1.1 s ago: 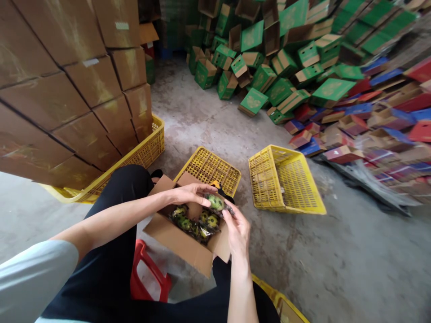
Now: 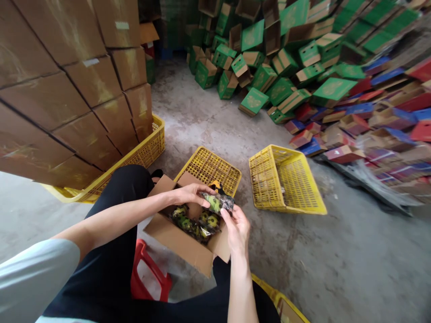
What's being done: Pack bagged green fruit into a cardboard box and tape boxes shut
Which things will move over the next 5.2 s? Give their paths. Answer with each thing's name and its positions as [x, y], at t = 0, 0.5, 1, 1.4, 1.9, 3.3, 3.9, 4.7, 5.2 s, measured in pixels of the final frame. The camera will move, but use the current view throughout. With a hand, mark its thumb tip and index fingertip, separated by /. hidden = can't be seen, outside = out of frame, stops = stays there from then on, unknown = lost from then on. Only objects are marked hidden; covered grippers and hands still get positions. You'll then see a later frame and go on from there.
green fruit in clear plastic bag: [211, 222] [211, 222] [211, 222] [211, 222] [211, 222] [213, 216] [214, 210] [214, 203] [216, 203]
left hand: [211, 208]/[217, 195] [210, 210]/[216, 197] [214, 195]/[211, 193] [213, 189]/[219, 196] [214, 206]/[212, 199] [207, 205]/[203, 202] [211, 219]/[211, 206] [214, 200]/[215, 192] [212, 206]/[217, 194]
right hand: [223, 208]/[224, 201] [224, 208]/[225, 206] [217, 210]/[221, 198] [227, 208]/[223, 202] [221, 207]/[217, 202] [224, 211]/[222, 211] [224, 208]/[222, 205] [222, 209]/[228, 195] [227, 207]/[226, 199]

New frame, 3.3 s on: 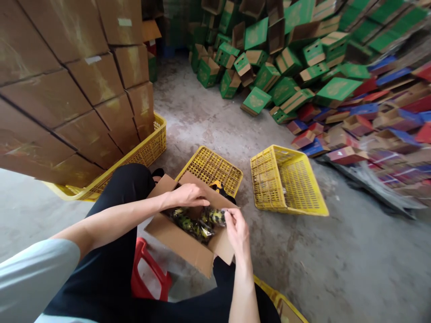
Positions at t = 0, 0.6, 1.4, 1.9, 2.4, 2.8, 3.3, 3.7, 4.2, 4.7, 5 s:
green fruit in clear plastic bag: [215, 216] [216, 210] [216, 204] [218, 204] [216, 205] [215, 208] [214, 205] [196, 203] hidden hidden hidden
green fruit in clear plastic bag: hidden hidden hidden hidden hidden hidden hidden hidden hidden [209, 223] [215, 214]
left hand: [208, 205]/[205, 202] [213, 219]/[213, 206] [216, 200]/[217, 192] [214, 207]/[218, 195] [216, 200]/[213, 199] [216, 199]/[214, 203] [214, 209]/[215, 201] [194, 205]/[200, 199] [197, 205]/[200, 205] [196, 219]/[192, 223] [205, 220]/[195, 218]
right hand: [226, 211]/[223, 212] [225, 209]/[224, 206] [224, 209]/[230, 196] [229, 207]/[228, 200] [230, 207]/[224, 203] [232, 206]/[223, 207] [231, 207]/[222, 207] [218, 212]/[215, 210] [201, 225]/[198, 227] [220, 215]/[216, 217] [231, 210]/[228, 211]

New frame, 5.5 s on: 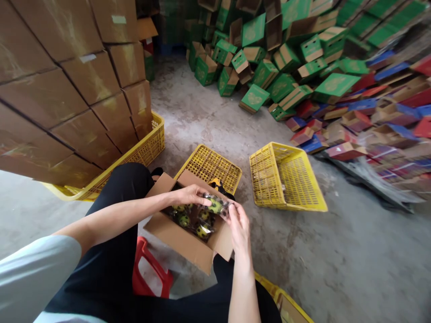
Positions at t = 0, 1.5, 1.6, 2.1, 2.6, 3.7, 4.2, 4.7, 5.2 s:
green fruit in clear plastic bag: [215, 205] [216, 203] [215, 202] [212, 203] [195, 200] hidden hidden hidden hidden
green fruit in clear plastic bag: [203, 231] [203, 231] [203, 231] [203, 231] [202, 232] [190, 232] [193, 224] [193, 225] [187, 224]
left hand: [214, 205]/[212, 205] [215, 202]/[218, 198] [215, 196]/[213, 200] [214, 192]/[204, 200] [201, 185]/[190, 191] [187, 223]/[189, 211] [189, 235]/[197, 205] [187, 221]/[188, 215] [186, 210]/[183, 209]
right hand: [231, 205]/[227, 201] [236, 203]/[220, 212] [233, 203]/[219, 213] [229, 204]/[220, 220] [206, 226]/[205, 222] [194, 244]/[212, 221] [201, 231]/[207, 217] [201, 233]/[206, 218] [202, 232]/[199, 230]

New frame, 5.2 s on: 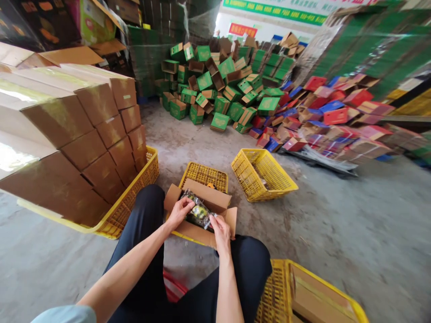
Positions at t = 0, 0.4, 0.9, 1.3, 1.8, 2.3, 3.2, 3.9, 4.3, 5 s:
green fruit in clear plastic bag: [199, 213] [206, 212] [202, 213] [202, 216] [188, 207] hidden hidden hidden hidden hidden
left hand: [196, 202]/[193, 206] [200, 217]/[202, 198] [198, 210]/[198, 207] [197, 205]/[196, 210] [185, 197]/[183, 192] [192, 203]/[192, 202] [203, 219]/[205, 210] [201, 214]/[204, 211] [200, 210]/[205, 211] [197, 209]/[201, 207]
right hand: [211, 216]/[208, 219] [217, 215]/[214, 215] [211, 217]/[211, 211] [214, 215]/[210, 213] [209, 220]/[207, 217] [205, 212]/[205, 215] [216, 213]/[214, 208] [216, 214]/[215, 210] [218, 214]/[217, 214] [218, 216]/[217, 213]

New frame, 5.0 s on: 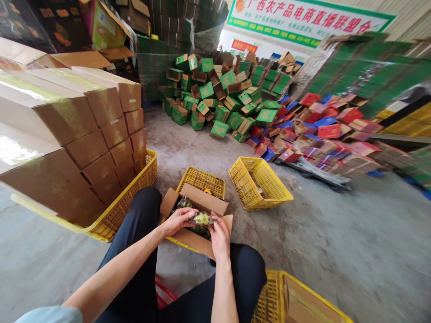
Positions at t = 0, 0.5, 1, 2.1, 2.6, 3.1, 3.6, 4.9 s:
green fruit in clear plastic bag: [202, 218] [203, 220] [202, 224] [200, 220] [200, 217] [193, 213] hidden hidden
left hand: [194, 213]/[198, 211] [197, 223]/[198, 207] [197, 217]/[199, 219] [197, 219]/[199, 213] [197, 223]/[199, 208] [190, 219]/[196, 212] [191, 224]/[195, 213] [197, 216]/[201, 212]

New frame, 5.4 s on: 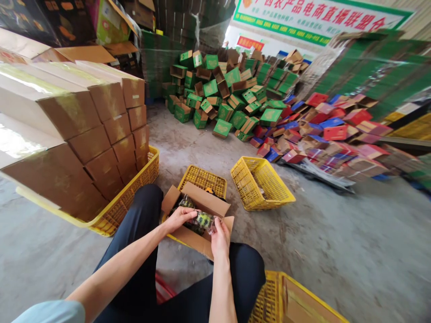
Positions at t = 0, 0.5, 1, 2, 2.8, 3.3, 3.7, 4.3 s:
left hand: [198, 213]/[202, 214] [194, 208]/[197, 204] [195, 218]/[198, 205] [195, 210]/[198, 209] [196, 216]/[196, 216] [197, 218]/[199, 207] [199, 225]/[201, 217] [198, 220]/[200, 211]
right hand: [216, 217]/[214, 217] [218, 219]/[215, 217] [214, 219]/[212, 212] [210, 219]/[208, 216] [210, 220]/[211, 213] [207, 220]/[206, 216] [207, 219]/[205, 216] [213, 218]/[212, 216]

